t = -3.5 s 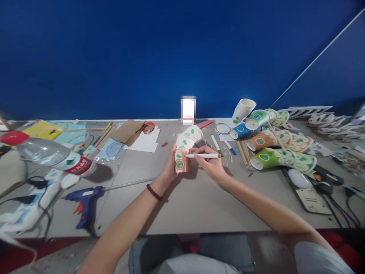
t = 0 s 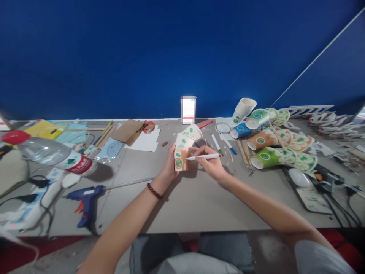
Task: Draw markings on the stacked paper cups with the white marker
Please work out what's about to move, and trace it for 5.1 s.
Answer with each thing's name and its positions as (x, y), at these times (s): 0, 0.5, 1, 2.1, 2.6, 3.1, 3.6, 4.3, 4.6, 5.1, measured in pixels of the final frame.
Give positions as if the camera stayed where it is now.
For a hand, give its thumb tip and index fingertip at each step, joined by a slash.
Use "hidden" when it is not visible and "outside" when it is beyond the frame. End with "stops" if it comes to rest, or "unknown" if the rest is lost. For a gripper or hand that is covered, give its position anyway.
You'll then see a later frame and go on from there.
right hand: (195, 157)/(196, 158) (195, 158)/(196, 160) (193, 160)/(193, 160) (192, 161)/(192, 161) (192, 160)/(192, 160) (193, 160)/(192, 160) (193, 160)/(193, 159) (196, 156)/(197, 157) (200, 151)/(200, 152) (195, 153)/(195, 152)

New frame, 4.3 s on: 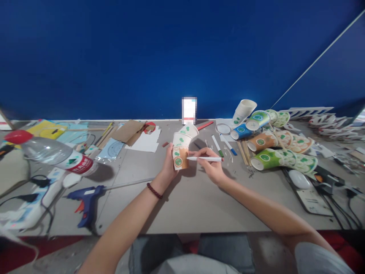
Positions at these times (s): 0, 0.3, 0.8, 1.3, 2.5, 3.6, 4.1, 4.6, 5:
left hand: (171, 141)/(184, 144) (175, 143)/(186, 145) (179, 144)/(189, 148) stops

